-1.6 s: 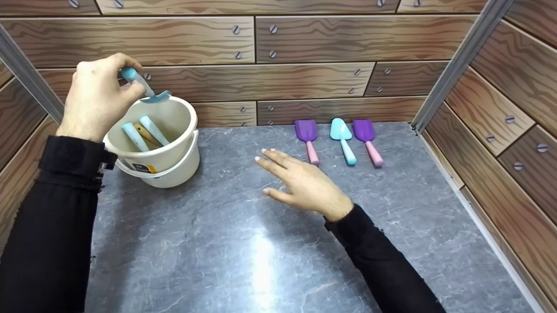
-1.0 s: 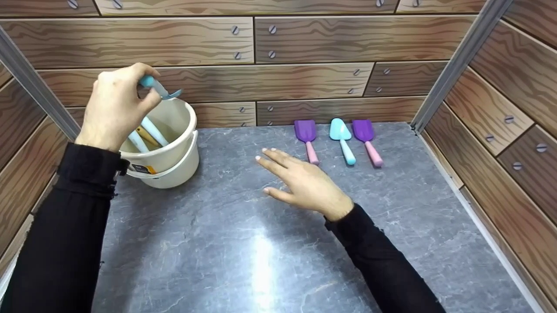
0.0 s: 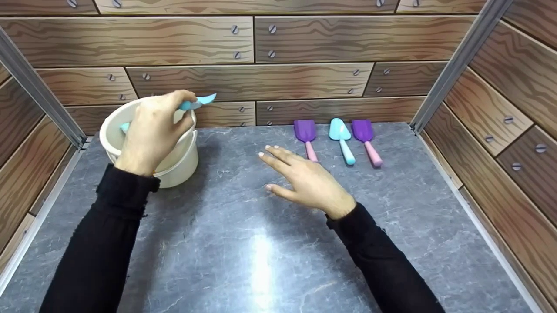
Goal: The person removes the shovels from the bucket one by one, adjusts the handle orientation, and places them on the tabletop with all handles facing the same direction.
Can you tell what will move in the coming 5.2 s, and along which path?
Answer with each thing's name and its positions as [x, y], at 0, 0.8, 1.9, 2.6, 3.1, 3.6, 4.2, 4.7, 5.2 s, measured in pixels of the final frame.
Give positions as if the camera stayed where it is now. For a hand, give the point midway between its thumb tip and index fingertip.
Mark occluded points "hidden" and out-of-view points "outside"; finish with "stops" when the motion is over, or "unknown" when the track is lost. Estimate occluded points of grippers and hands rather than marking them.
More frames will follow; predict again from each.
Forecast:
light blue square-blade shovel: [196, 103] [219, 121] [257, 150] [268, 167] [268, 168] [269, 155] [273, 145] stops
left hand: [202, 112] [228, 135] [258, 171] [270, 186] [271, 186] [269, 177] [271, 180] [272, 184] [272, 186]
right hand: [272, 174] [274, 171] [275, 170] [274, 177] [276, 177] [282, 164] [287, 154] [284, 151] [281, 154]

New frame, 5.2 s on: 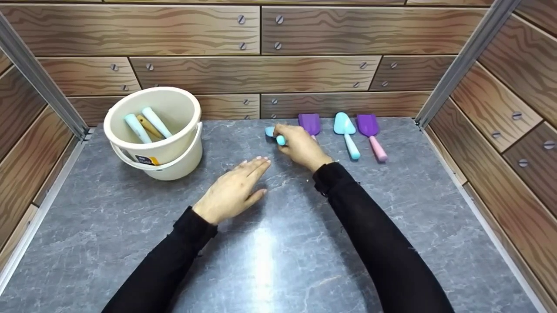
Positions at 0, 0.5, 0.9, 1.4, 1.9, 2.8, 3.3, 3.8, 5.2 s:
left hand: [277, 180] [276, 180] [275, 182] [274, 181] [273, 181] [261, 169] [247, 154] [226, 140] [173, 116]
right hand: [286, 147] [283, 149] [278, 150] [278, 152] [278, 152] [280, 147] [278, 151] [272, 156] unknown

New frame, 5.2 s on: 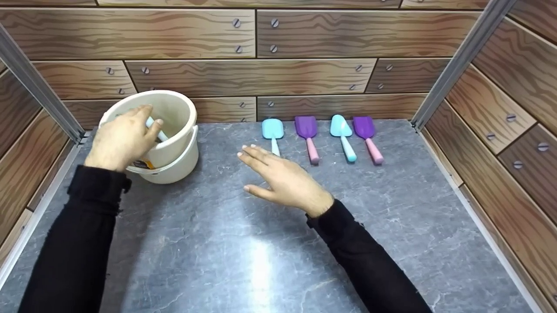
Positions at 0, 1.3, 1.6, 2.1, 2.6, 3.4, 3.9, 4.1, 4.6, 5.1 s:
light blue pointed shovel: hidden hidden [141, 130] [147, 130] [150, 128] [151, 125] [149, 120] [150, 117] [157, 108] [165, 92]
left hand: [169, 120] [152, 128] [156, 122] [163, 121] [172, 138] [171, 123] [165, 111] [166, 109] [171, 99] [177, 86]

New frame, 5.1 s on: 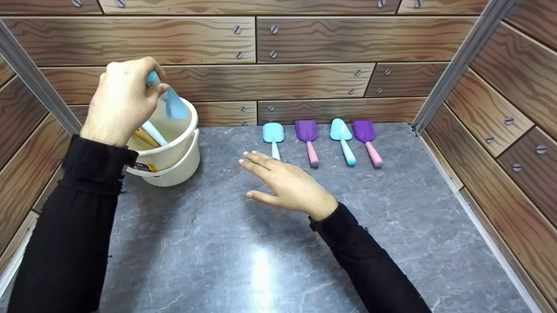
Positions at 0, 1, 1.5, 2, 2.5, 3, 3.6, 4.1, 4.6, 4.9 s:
light blue pointed shovel: [167, 96] [207, 107] [221, 121] [231, 132] [236, 139] [235, 145] stops
left hand: [179, 91] [217, 107] [232, 121] [241, 133] [247, 141] [245, 147] [242, 155] [244, 162] [246, 166] [248, 169]
right hand: [253, 181] [266, 172] [269, 172] [272, 171] [276, 170] stops

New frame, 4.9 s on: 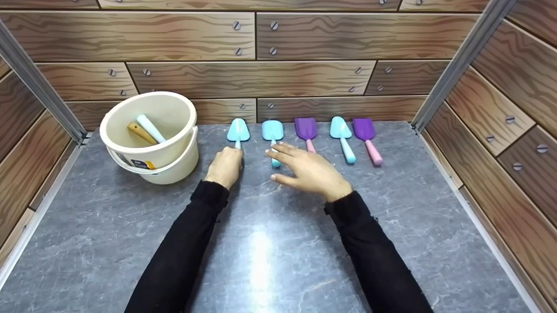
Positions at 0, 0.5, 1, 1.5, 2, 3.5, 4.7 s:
left hand: [247, 167] [249, 154] [247, 130] [232, 120] [204, 117] [153, 132] [153, 136]
right hand: [277, 169] [278, 166] [276, 164] [271, 166] [266, 169] [239, 185] [240, 190]

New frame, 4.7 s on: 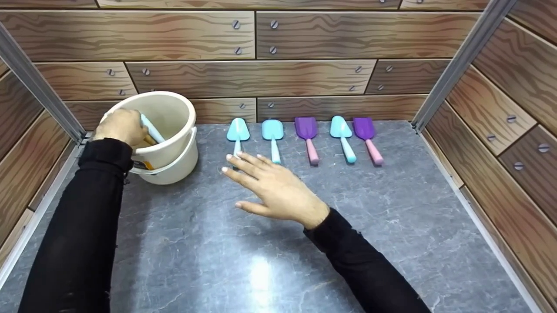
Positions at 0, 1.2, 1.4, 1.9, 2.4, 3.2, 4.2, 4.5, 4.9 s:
light blue shovel with pale handle: [154, 130] [152, 139] [154, 136] [162, 129] [163, 127] [162, 128] [159, 113] [160, 103] [175, 100]
left hand: [152, 136] [152, 139] [156, 139] [170, 133] [170, 128] [168, 128] [165, 120] [168, 116] [186, 115]
right hand: [240, 190] [241, 189] [241, 189] [245, 185] [246, 184] [255, 181] [269, 170] [270, 168] [277, 162]

